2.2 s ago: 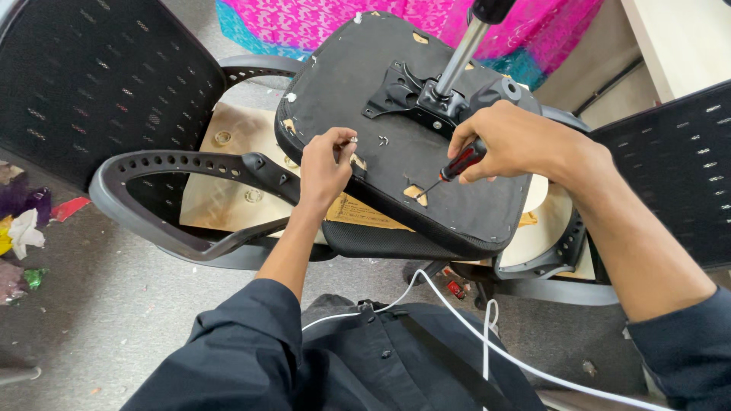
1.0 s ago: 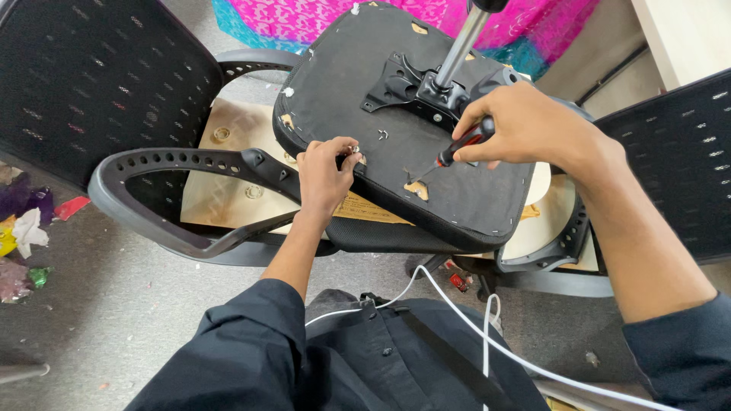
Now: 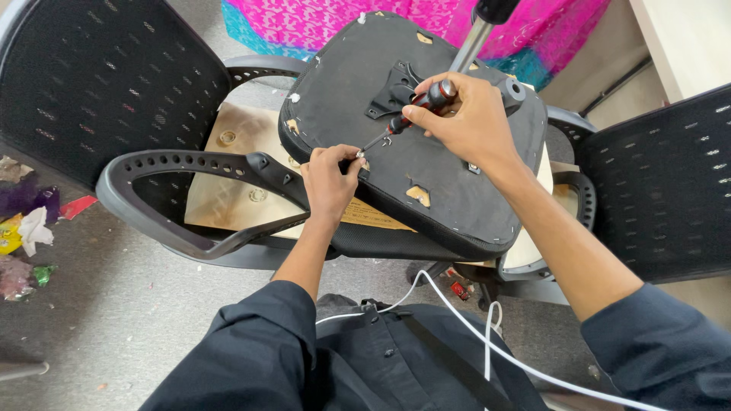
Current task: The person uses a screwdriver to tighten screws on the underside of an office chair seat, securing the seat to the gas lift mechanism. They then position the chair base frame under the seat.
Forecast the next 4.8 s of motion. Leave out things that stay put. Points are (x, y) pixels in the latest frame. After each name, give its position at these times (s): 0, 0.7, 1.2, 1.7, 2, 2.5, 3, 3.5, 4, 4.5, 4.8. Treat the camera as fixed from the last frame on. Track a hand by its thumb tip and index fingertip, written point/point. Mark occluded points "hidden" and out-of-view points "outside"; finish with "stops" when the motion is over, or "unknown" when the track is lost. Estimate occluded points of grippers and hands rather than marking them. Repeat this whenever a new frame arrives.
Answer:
red and black screwdriver: (407, 119) (391, 114) (378, 109) (378, 110) (376, 105) (378, 105) (376, 102) (382, 107) (383, 106) (389, 107) (382, 107)
left hand: (362, 161)/(359, 156) (364, 160)/(359, 154) (364, 159)/(360, 151) (366, 159)/(361, 152) (366, 161)/(362, 150) (366, 162)/(362, 148) (371, 165)/(364, 151) (372, 167)/(369, 153) (370, 165)/(368, 151) (375, 168)/(367, 152) (368, 160)/(365, 152)
right hand: (409, 112)/(417, 96) (381, 103)/(408, 91) (371, 108)/(380, 81) (369, 106)/(385, 78) (377, 111)/(368, 85) (365, 99)/(387, 78) (375, 102)/(378, 72) (371, 106)/(384, 82) (376, 103)/(393, 77) (392, 115)/(383, 85) (368, 98)/(383, 71)

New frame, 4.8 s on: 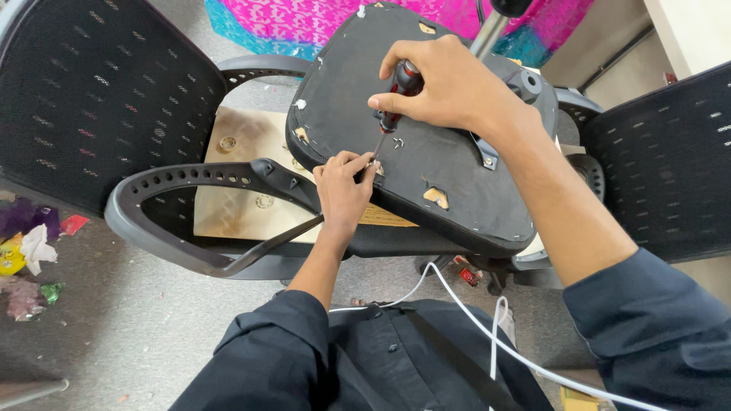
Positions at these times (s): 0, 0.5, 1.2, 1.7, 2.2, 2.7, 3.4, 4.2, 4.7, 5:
right hand: (377, 107)/(390, 76) (397, 122)/(381, 82) (386, 110)/(379, 63) (382, 106)/(397, 76) (390, 109)/(376, 68) (377, 102)/(400, 74) (386, 104)/(408, 80) (382, 112)/(400, 83) (403, 113)/(390, 75) (386, 109)/(403, 83)

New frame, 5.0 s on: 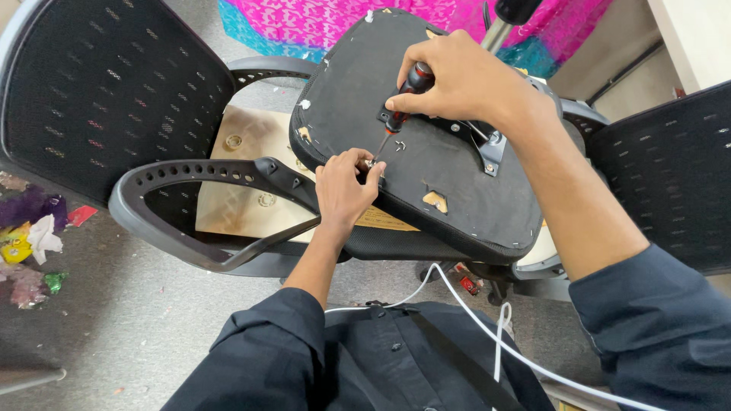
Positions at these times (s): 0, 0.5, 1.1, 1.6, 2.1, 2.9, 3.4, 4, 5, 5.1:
right hand: (393, 109)/(410, 84) (408, 112)/(396, 76) (392, 112)/(402, 76) (390, 111)/(402, 78) (392, 113)/(388, 74) (394, 115)/(390, 71) (376, 106)/(401, 84) (390, 106)/(394, 73) (376, 106)/(401, 90) (374, 108)/(389, 87)

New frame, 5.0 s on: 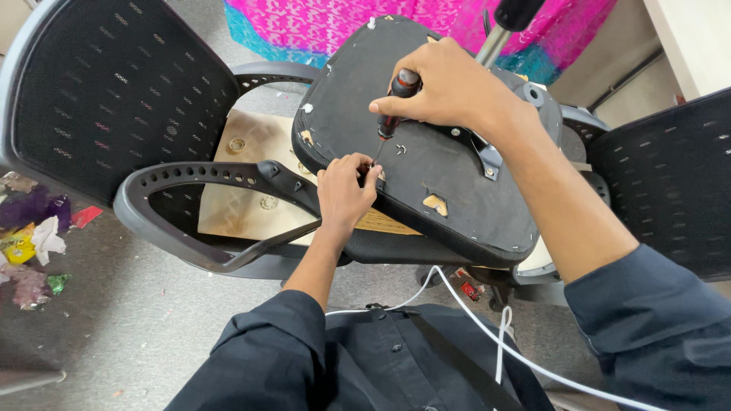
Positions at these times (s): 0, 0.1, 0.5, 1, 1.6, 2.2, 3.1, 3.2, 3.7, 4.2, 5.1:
right hand: (379, 110)/(404, 95) (376, 112)/(392, 92) (398, 115)/(392, 86) (383, 105)/(396, 82) (383, 111)/(409, 92) (402, 125)/(410, 99) (395, 125)/(410, 112) (391, 119)/(410, 110) (403, 129)/(397, 89) (388, 110)/(415, 93) (395, 107)/(413, 83)

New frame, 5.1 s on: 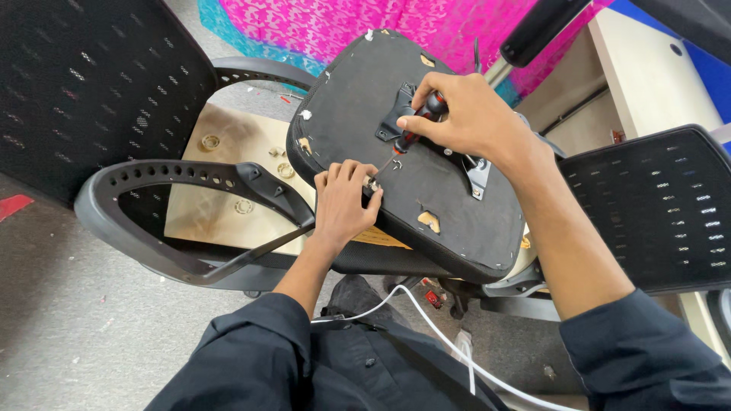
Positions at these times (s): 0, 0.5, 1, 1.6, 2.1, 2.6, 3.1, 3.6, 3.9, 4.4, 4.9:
right hand: (404, 127)/(421, 105) (399, 143)/(416, 121) (399, 155)/(403, 126) (402, 143)/(407, 132) (400, 142)/(410, 123) (420, 150)/(413, 126) (401, 138)/(421, 120) (407, 141)/(408, 116) (402, 133)/(416, 120) (415, 156)/(408, 127) (394, 137)/(415, 117)

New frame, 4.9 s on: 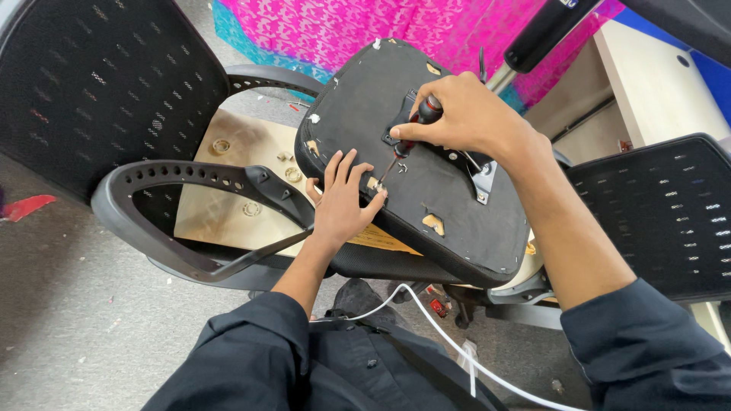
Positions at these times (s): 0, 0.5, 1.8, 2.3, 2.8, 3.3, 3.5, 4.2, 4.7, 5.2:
left hand: (382, 197)/(369, 170) (383, 197)/(369, 170) (383, 198)/(369, 171) (395, 194)/(386, 161) (408, 167)/(403, 150) (417, 167)/(404, 139) (417, 163)/(409, 135) (410, 159)/(404, 136) (410, 161)/(404, 143) (408, 161)/(402, 134)
right hand: (397, 137)/(419, 118) (422, 149)/(413, 125) (400, 135)/(412, 110) (406, 133)/(424, 118) (404, 152)/(407, 121) (402, 146)/(427, 134) (408, 149)/(428, 129) (410, 152)/(425, 128) (409, 154)/(436, 138) (408, 153)/(425, 133)

